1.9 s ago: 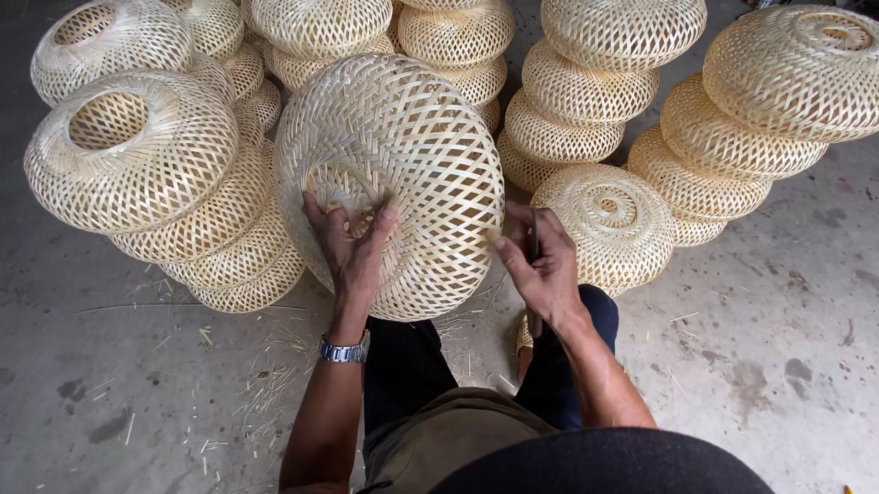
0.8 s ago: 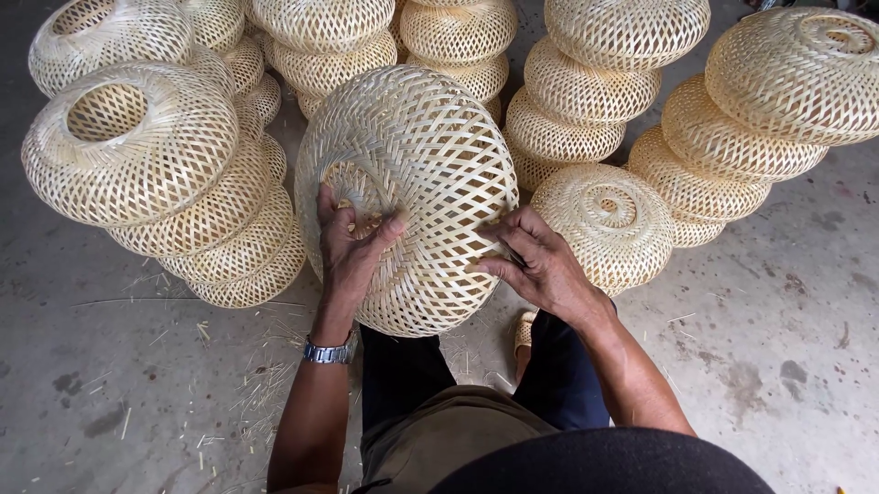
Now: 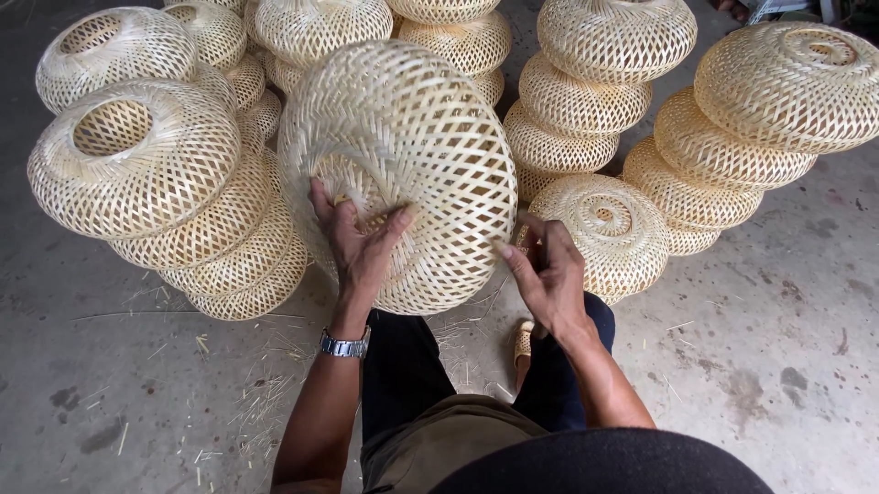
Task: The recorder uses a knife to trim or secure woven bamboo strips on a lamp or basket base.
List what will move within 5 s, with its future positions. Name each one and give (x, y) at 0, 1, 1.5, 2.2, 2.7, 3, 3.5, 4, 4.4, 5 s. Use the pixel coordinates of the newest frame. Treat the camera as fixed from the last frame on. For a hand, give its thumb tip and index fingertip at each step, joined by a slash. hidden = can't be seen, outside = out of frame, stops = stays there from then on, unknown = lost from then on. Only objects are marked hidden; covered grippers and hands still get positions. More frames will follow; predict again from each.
woven bamboo lampshade: (397, 178) (407, 196) (410, 198) (393, 188) (397, 185) (390, 194) (416, 206) (424, 213) (425, 227) (396, 189)
wooden-handled knife: (536, 268) (543, 281) (547, 288) (571, 282) (554, 274) (550, 288) (543, 263) (539, 263) (538, 269) hidden
left hand: (408, 213)/(370, 219) (419, 232)/(376, 224) (409, 229)/(380, 225) (416, 245)/(361, 224) (415, 252)/(362, 222) (407, 234)/(359, 220) (403, 239)/(380, 230) (400, 242)/(384, 226) (405, 248)/(387, 236) (417, 247)/(371, 237)
right hand: (499, 251)/(514, 219) (478, 294)/(474, 250) (502, 265)/(513, 244) (489, 263)/(501, 235) (489, 275)/(502, 243) (486, 291)/(493, 273) (498, 285)/(498, 240) (496, 292)/(495, 239) (495, 297)/(499, 256) (484, 291)/(489, 252)

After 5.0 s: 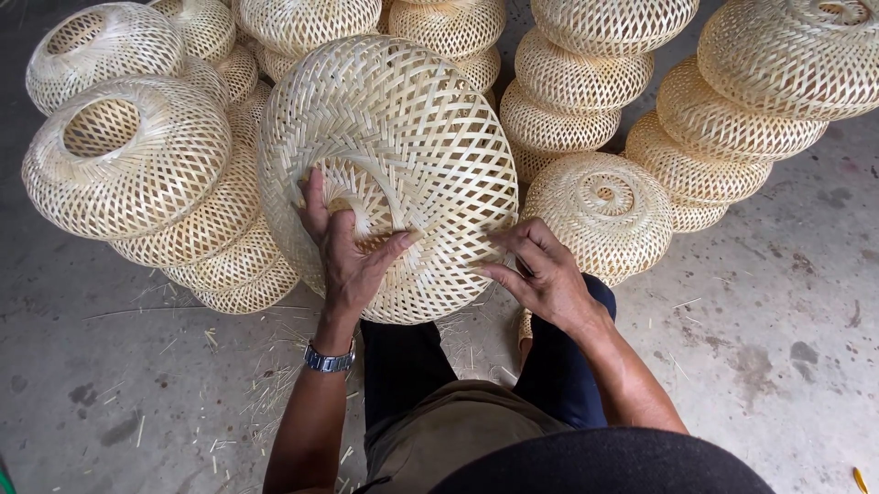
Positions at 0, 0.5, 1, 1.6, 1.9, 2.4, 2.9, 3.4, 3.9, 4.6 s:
woven bamboo lampshade: (387, 178) (369, 165) (360, 171) (374, 193) (390, 209) (400, 240) (382, 229) (361, 214) stops
wooden-handled knife: hidden hidden hidden hidden (551, 293) (531, 298) (544, 293) (551, 291) (534, 311) (531, 314)
left hand: (412, 238)/(365, 228) (425, 242)/(364, 218) (426, 258)/(368, 225) (420, 290)/(372, 255) (420, 312)/(382, 274) (429, 296)/(387, 275) (443, 275)/(383, 262) stops
right hand: (482, 281)/(485, 240) (481, 282)/(488, 249) (518, 251)/(520, 205) (493, 248)/(495, 201) (496, 261)/(524, 195) (481, 273)/(505, 225) (515, 267)/(505, 237) (474, 272)/(477, 221) (459, 284)/(447, 251) (465, 281)/(457, 246)

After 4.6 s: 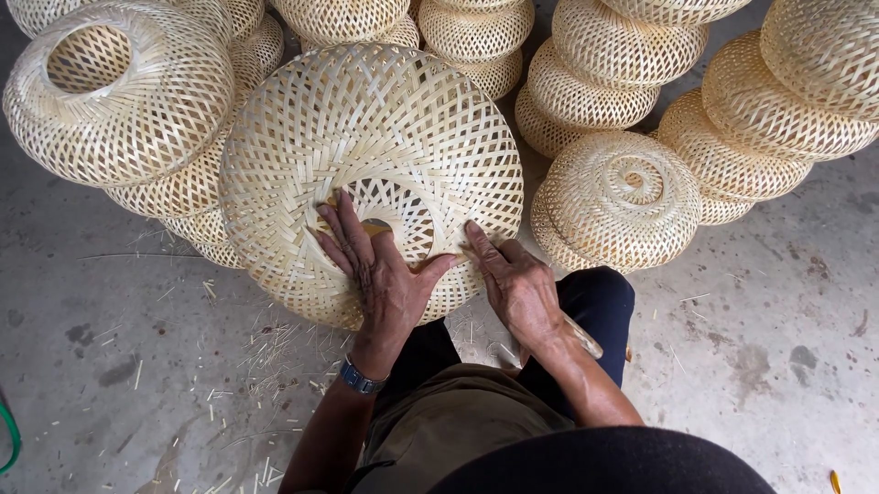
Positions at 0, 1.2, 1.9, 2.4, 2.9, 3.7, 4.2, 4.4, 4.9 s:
woven bamboo lampshade: (371, 185) (375, 197) (403, 189) (421, 199) (435, 211) (375, 156) (384, 165) (399, 180) (418, 216)
wooden-handled knife: (543, 305) hidden (542, 313) (543, 287) (544, 253) (533, 334) (542, 315) (527, 325) (509, 295)
left hand: (454, 259)/(391, 233) (463, 254)/(393, 231) (421, 218)/(376, 210) (420, 229)/(383, 219) (417, 231)/(396, 222) (443, 241)/(381, 204) (454, 254)/(403, 213) (456, 272)/(417, 227) (449, 306)/(431, 266)
right hand: (474, 263)/(470, 225) (476, 238)/(475, 216) (505, 265)/(510, 235) (501, 280)/(503, 222) (499, 287)/(512, 225) (535, 280)/(521, 282) (525, 275)/(517, 266) (482, 287)/(478, 259) (471, 297)/(446, 267)

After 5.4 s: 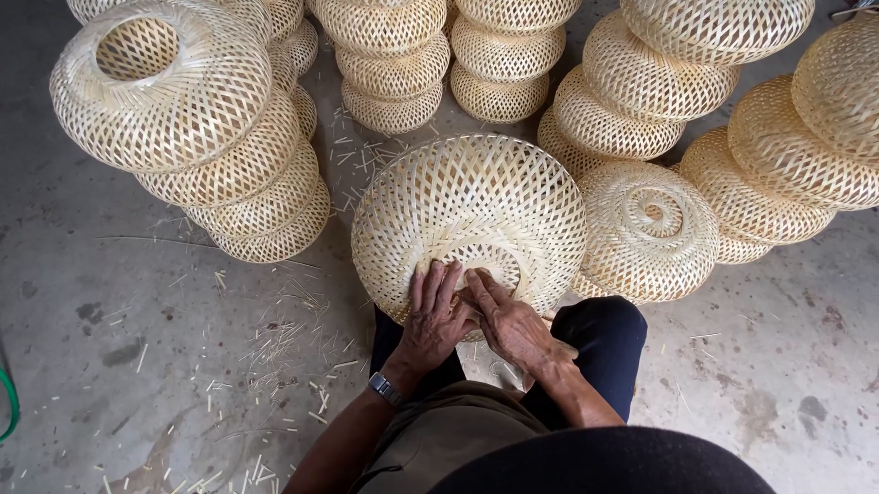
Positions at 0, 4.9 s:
woven bamboo lampshade: (468, 236) (632, 131)
left hand: (479, 323)/(465, 295) (265, 145)/(234, 112)

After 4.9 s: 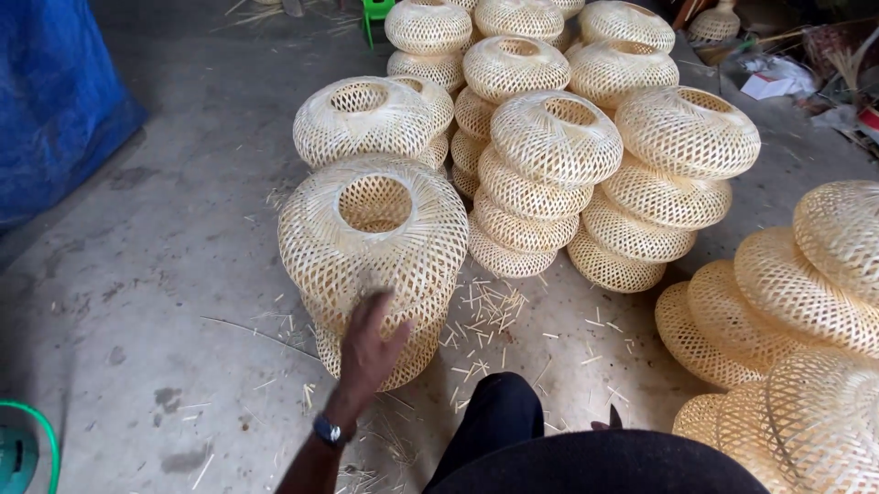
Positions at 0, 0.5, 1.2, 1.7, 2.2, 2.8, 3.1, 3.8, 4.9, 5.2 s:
woven bamboo lampshade: (374, 233) (341, 267) (492, 348) (498, 363) (489, 362) (463, 326) (451, 315) (460, 336) (455, 308) (453, 305)
wooden-handled knife: hidden hidden (597, 459) (582, 491) outside (667, 482) (654, 463) (657, 479) (661, 459) (665, 457)
left hand: (413, 322)/(391, 291) (386, 300)/(356, 238) (468, 460)/(484, 380) (472, 465)/(478, 412) (505, 363)/(516, 358) (536, 372)/(541, 354) (533, 379)/(538, 364) (528, 382)/(532, 369) (524, 363)/(530, 341) (526, 364)/(532, 343)

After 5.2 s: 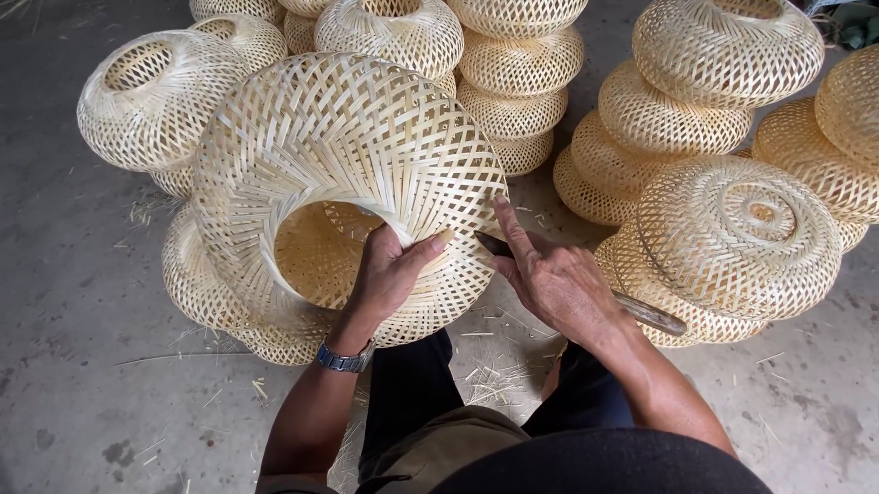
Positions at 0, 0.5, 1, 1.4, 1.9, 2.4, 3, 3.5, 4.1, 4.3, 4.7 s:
woven bamboo lampshade: (349, 200) (340, 198) (336, 198) (344, 209) (374, 227) (347, 219) (385, 229) (375, 223) (378, 223) (390, 228) (383, 217)
wooden-handled knife: (582, 284) (590, 284) (588, 283) (553, 275) (579, 289) (602, 290) (561, 293) (597, 279) (588, 290) (598, 281) (597, 286)
left hand: (442, 240)/(446, 218) (446, 241)/(447, 220) (444, 241)/(446, 221) (436, 245)/(443, 228) (441, 263)/(447, 241) (448, 268)/(456, 254) (439, 268)/(448, 247) (420, 271)/(426, 244) (418, 275)/(427, 249) (412, 276)/(422, 248) (406, 277)/(416, 248)
right hand: (494, 267)/(508, 197) (494, 265)/(498, 197) (493, 264)/(497, 197) (500, 263)/(522, 201) (510, 266)/(532, 197) (507, 266)/(515, 202) (509, 265)/(499, 239) (547, 255)/(562, 208) (509, 280)/(486, 248) (537, 247)/(524, 218) (531, 265)/(538, 204)

